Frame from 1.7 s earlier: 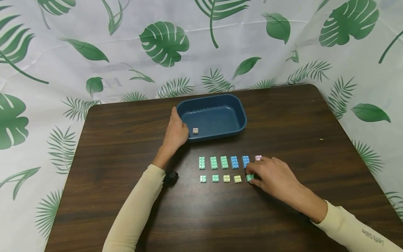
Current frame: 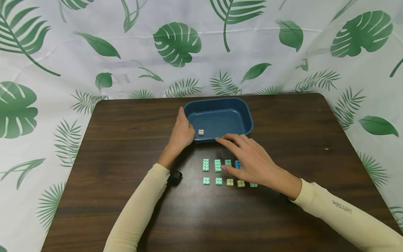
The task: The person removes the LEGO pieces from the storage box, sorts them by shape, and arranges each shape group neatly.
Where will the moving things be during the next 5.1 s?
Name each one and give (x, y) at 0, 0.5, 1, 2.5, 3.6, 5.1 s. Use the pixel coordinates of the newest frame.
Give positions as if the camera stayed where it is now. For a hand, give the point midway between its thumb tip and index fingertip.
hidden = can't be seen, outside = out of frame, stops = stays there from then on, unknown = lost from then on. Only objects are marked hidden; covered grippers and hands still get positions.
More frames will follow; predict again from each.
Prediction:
small square pale pink LEGO brick: (201, 132) (201, 132) (201, 132) (203, 123) (261, 169) (267, 183)
right hand: (221, 153) (204, 131) (198, 127) (202, 124) (262, 171) (262, 185)

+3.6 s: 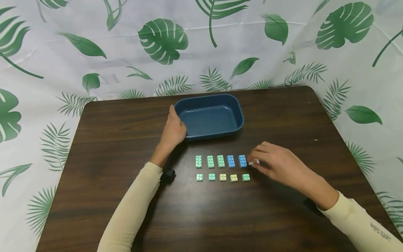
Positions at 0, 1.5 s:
small square pale pink LEGO brick: (252, 163) (259, 177)
right hand: (253, 165) (254, 178)

